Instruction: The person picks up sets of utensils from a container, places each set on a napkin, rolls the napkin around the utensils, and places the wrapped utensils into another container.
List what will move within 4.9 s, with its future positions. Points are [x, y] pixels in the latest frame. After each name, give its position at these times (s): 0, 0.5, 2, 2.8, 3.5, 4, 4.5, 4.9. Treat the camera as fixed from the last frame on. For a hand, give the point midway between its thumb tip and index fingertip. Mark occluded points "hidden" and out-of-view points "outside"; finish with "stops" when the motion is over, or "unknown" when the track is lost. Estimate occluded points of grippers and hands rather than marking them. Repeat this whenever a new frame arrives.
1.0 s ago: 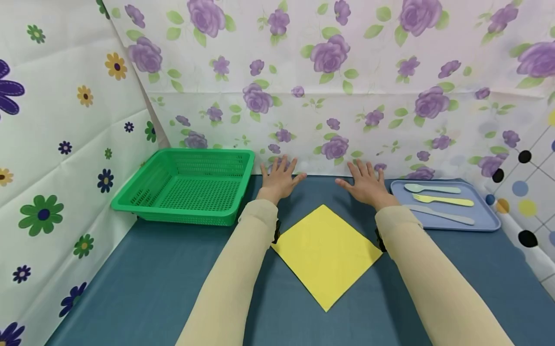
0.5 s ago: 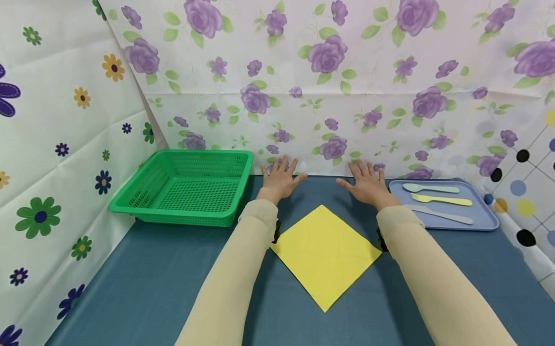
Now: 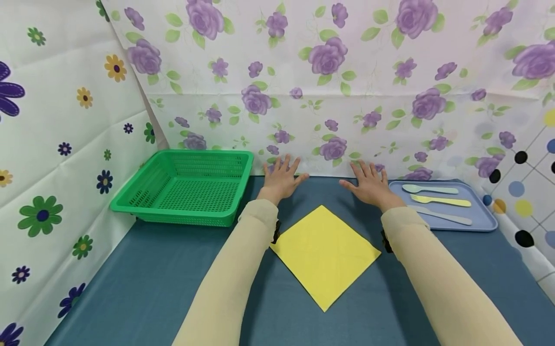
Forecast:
right hand: [341, 171] [344, 173] [355, 180] [366, 183] [377, 185] [381, 188] [387, 191] [393, 192]

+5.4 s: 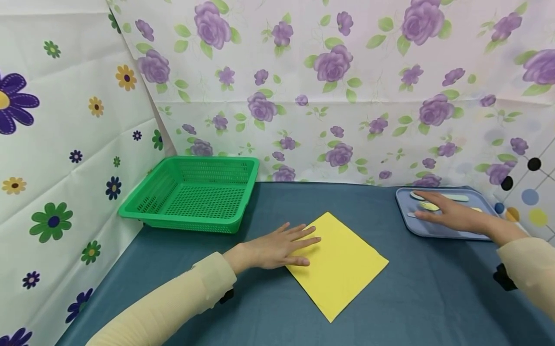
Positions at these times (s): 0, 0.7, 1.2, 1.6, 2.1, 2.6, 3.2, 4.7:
left hand: [310, 248] [305, 256] [303, 259] stops
right hand: [406, 201] [414, 205] [420, 204] [425, 206] [426, 208] [427, 211] [430, 211] [436, 220]

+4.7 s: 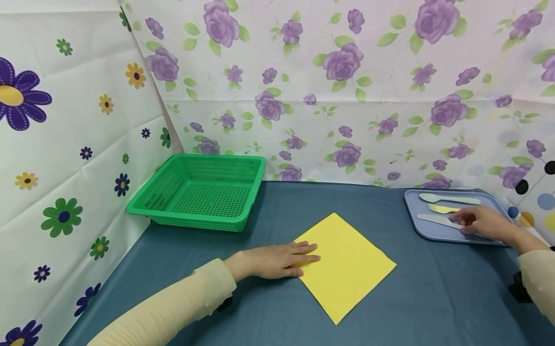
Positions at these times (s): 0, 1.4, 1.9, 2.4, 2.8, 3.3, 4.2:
pale gray plastic knife: [454, 224] [454, 225] [454, 223] [454, 220] [454, 217] [452, 217] [444, 216]
right hand: [446, 223] [446, 225] [444, 222] [443, 218] [442, 216] [440, 215] [433, 212]

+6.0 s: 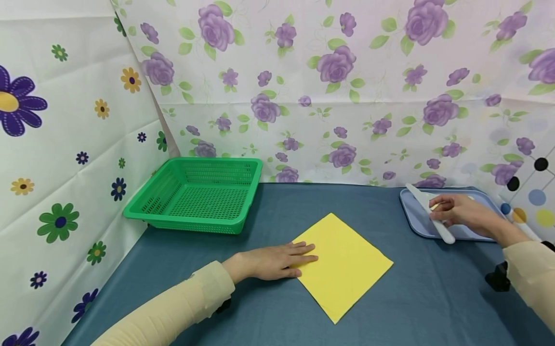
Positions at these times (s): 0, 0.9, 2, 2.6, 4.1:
pale gray plastic knife: [430, 211] [419, 214] [406, 214] [404, 213] [381, 210]
right hand: [420, 208] [409, 211] [397, 211] [395, 211] [372, 208]

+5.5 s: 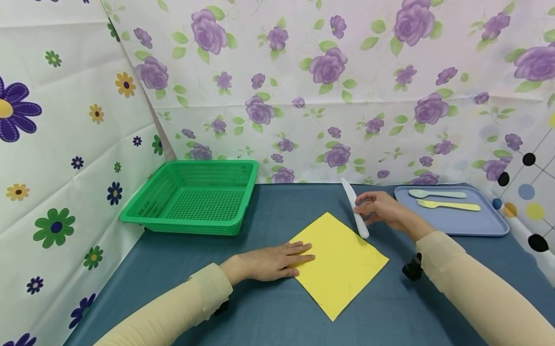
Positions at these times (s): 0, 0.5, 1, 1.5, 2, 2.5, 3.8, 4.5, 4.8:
pale gray plastic knife: [356, 208] [351, 207] [345, 210] [342, 210] [338, 212] [334, 214] [327, 222] [323, 226] [323, 227]
right hand: [349, 205] [345, 205] [339, 207] [337, 207] [333, 209] [329, 211] [321, 219] [317, 223] [317, 224]

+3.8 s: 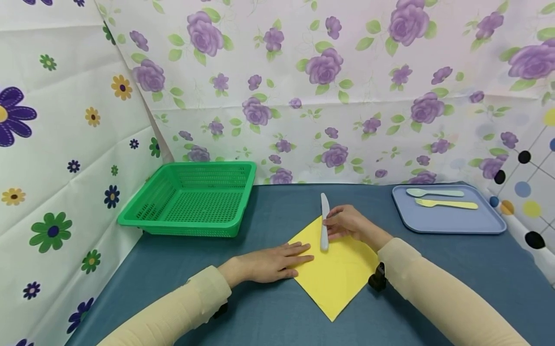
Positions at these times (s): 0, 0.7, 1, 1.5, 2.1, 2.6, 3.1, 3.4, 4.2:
pale gray plastic knife: [325, 222] [321, 226] [321, 227] [320, 229] stops

